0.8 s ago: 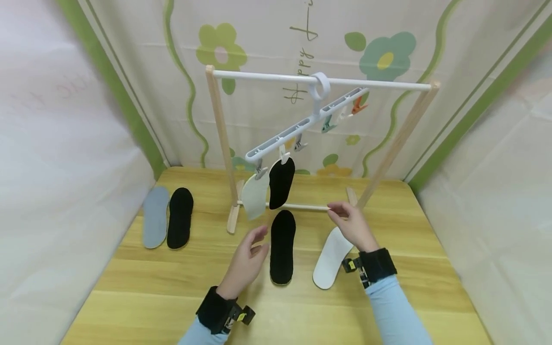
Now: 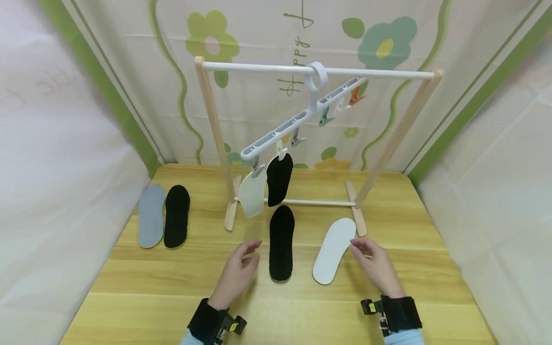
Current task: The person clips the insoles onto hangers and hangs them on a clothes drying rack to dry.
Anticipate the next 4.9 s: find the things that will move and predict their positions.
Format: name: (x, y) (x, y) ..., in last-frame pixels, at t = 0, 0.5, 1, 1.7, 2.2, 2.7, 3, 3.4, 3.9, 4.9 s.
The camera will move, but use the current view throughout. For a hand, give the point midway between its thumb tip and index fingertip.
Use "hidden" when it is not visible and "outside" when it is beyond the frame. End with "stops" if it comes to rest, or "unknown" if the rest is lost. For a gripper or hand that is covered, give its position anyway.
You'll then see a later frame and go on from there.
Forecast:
black insole: (281, 243) (281, 243) (281, 243) (281, 243) (282, 243) (283, 245) (287, 253) (292, 248) (292, 222) (286, 215)
left hand: (259, 251) (265, 255) (269, 253) (273, 223) (278, 225) (278, 227) (280, 235) (287, 231) (283, 216) (276, 211)
right hand: (353, 246) (368, 263) (376, 270) (382, 274) (383, 273) unknown

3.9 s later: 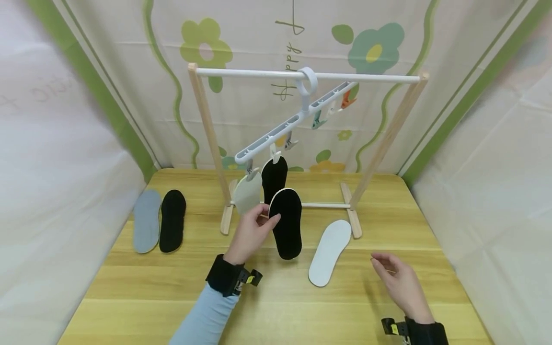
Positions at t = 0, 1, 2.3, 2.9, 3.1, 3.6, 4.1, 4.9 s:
black insole: (287, 223) (280, 216) (282, 219) (281, 224) (279, 224) (277, 223) (276, 222) (283, 197)
left hand: (277, 218) (271, 213) (273, 216) (273, 220) (272, 221) (271, 219) (270, 215) (279, 186)
right hand: (375, 259) (370, 240) (309, 141) (290, 138) (288, 139) (285, 138) (283, 136) (279, 135)

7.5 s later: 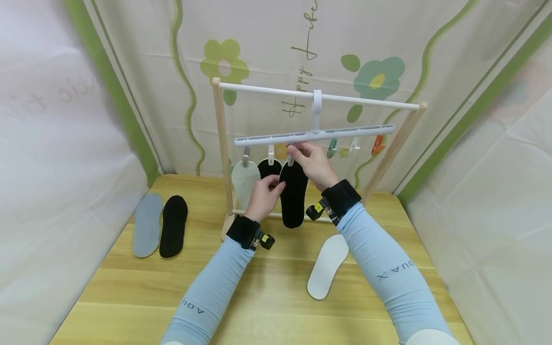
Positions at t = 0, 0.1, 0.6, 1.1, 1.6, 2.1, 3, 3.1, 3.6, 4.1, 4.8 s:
black insole: (293, 194) (293, 192) (292, 191) (293, 190) (293, 188) (293, 187) (293, 188) (293, 188) (290, 186) (293, 187) (292, 182)
left hand: (285, 182) (284, 182) (282, 180) (283, 182) (283, 187) (283, 191) (284, 194) (285, 195) (283, 200) (279, 205) (264, 218)
right hand: (288, 146) (287, 146) (288, 147) (290, 148) (291, 147) (290, 148) (290, 148) (289, 148) (288, 148) (290, 147) (329, 175)

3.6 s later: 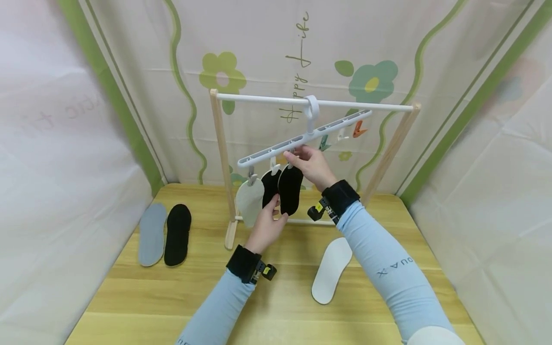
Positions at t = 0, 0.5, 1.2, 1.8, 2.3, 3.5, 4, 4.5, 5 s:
left hand: (283, 204) (279, 209) (265, 223) (246, 234) (241, 244) (284, 255) (316, 241) (332, 242) (337, 248)
right hand: (285, 153) (287, 152) (327, 179) (348, 220) (355, 247) (371, 274) (384, 269) (391, 265) (392, 266)

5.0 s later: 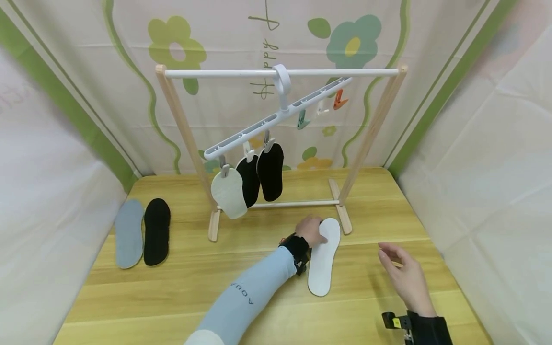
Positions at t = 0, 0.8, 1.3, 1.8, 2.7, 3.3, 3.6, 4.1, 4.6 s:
white insole: (323, 257) (300, 241) (280, 228) (278, 224) (282, 212) (289, 201) (285, 197) stops
left hand: (326, 233) (294, 221) (272, 213) (270, 213) (275, 201) (282, 189) (279, 186) (277, 184) (279, 181)
right hand: (383, 249) (385, 250) (377, 242) (369, 210) (339, 143) (311, 120) (303, 117) (299, 119) (304, 122)

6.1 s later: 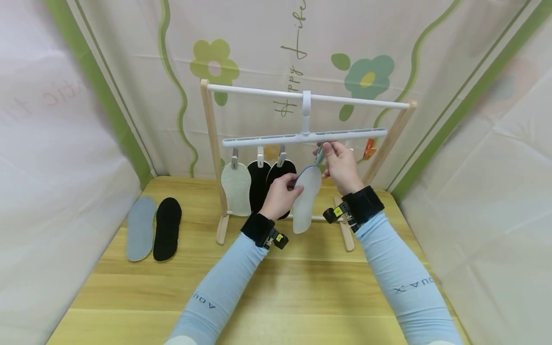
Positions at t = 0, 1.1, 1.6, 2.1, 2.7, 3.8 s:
white insole: (306, 197) (310, 193) (311, 191) (309, 190) (309, 184) (310, 181)

